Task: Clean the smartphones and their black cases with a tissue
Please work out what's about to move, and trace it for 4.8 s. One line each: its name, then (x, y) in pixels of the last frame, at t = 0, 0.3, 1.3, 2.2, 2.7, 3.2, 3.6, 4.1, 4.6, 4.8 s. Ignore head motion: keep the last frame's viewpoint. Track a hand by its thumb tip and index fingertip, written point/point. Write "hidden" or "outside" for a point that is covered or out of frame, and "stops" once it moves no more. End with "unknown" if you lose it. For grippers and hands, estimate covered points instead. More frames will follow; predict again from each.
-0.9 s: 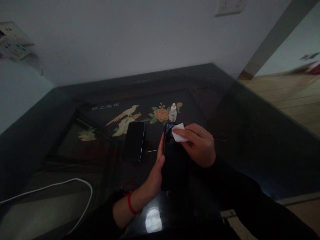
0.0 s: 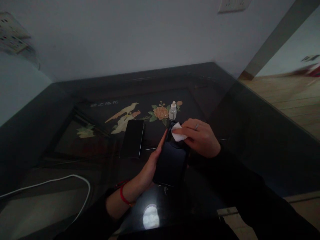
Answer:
smartphone in black case with round camera module: (173, 155) (172, 152) (174, 154) (170, 150) (170, 145) (164, 151) (171, 155) (173, 160) stops
folded white tissue: (178, 132) (178, 140) (182, 134) (182, 138) (185, 133) (184, 133) (190, 122) (182, 130) (173, 142) (179, 135)
left hand: (164, 144)/(166, 134) (160, 142)/(165, 130) (163, 147)/(169, 132) (158, 145)/(160, 128) (162, 142)/(161, 131) (158, 142)/(172, 144) (164, 146)/(182, 148) (167, 147)/(177, 140) (167, 147)/(173, 136) (166, 148)/(173, 137)
right hand: (180, 133)/(173, 134) (181, 137)/(172, 138) (188, 132)/(179, 133) (183, 139)/(177, 142) (179, 133)/(178, 132) (178, 134)/(176, 132) (188, 127)/(181, 123) (186, 133)/(172, 131) (180, 137)/(169, 135) (182, 135)/(169, 133)

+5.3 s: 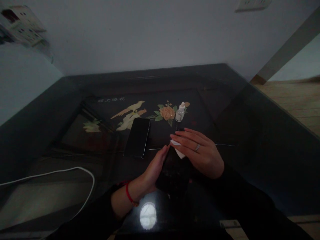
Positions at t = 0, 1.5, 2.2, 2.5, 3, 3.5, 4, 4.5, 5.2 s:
smartphone in black case with round camera module: (177, 163) (172, 151) (172, 152) (170, 150) (168, 150) (169, 150) (167, 148) stops
folded white tissue: (178, 148) (163, 176) (174, 156) (168, 170) (177, 155) (180, 155) (187, 147) (185, 151) (183, 166)
left hand: (169, 144)/(178, 142) (157, 140)/(176, 139) (156, 139)/(176, 138) (155, 138)/(176, 138) (154, 137)/(173, 135) (157, 137)/(174, 137) (154, 136)/(172, 135) stops
right hand: (182, 148)/(170, 145) (166, 172)/(159, 169) (174, 163)/(164, 159) (169, 173)/(163, 169) (179, 159)/(167, 156) (184, 155)/(172, 152) (193, 146)/(178, 143) (187, 155)/(174, 153) (184, 164)/(174, 163)

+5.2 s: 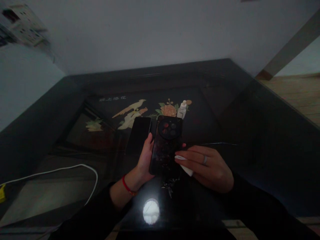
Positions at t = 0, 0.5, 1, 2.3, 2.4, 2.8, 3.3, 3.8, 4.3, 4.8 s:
smartphone in black case with round camera module: (166, 145) (171, 151) (175, 157) (172, 153) (172, 153) (178, 160) (179, 159) (177, 160) (177, 159) (175, 154)
folded white tissue: (185, 165) (196, 140) (201, 133) (196, 150) (198, 148) (200, 129) (187, 126) (173, 146) (170, 151) (164, 169)
left hand: (153, 134)/(174, 134) (160, 136)/(181, 138) (163, 141)/(187, 148) (160, 138)/(180, 137) (160, 138)/(182, 139) (163, 141)/(184, 142) (166, 142)/(182, 139) (162, 141)/(181, 142) (162, 140)/(178, 146) (158, 140)/(174, 145)
right hand: (185, 164)/(175, 163) (200, 142)/(188, 139) (203, 137)/(193, 134) (193, 148)/(187, 149) (194, 147)/(188, 148) (200, 131)/(192, 131) (187, 129)/(177, 128) (176, 143)/(169, 141) (171, 152)/(166, 148) (166, 168)/(159, 162)

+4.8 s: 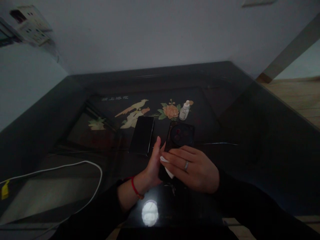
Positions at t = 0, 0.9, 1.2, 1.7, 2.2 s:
folded white tissue: (167, 167) (172, 155) (170, 171) (182, 148) (194, 141)
left hand: (161, 139)/(177, 144) (165, 140)/(185, 143) (164, 139)/(184, 144) (163, 139)/(182, 140) (163, 138)/(185, 142)
right hand: (169, 165)/(162, 160) (172, 161)/(166, 159) (170, 169)/(166, 167) (182, 154)/(175, 152) (195, 143)/(187, 141)

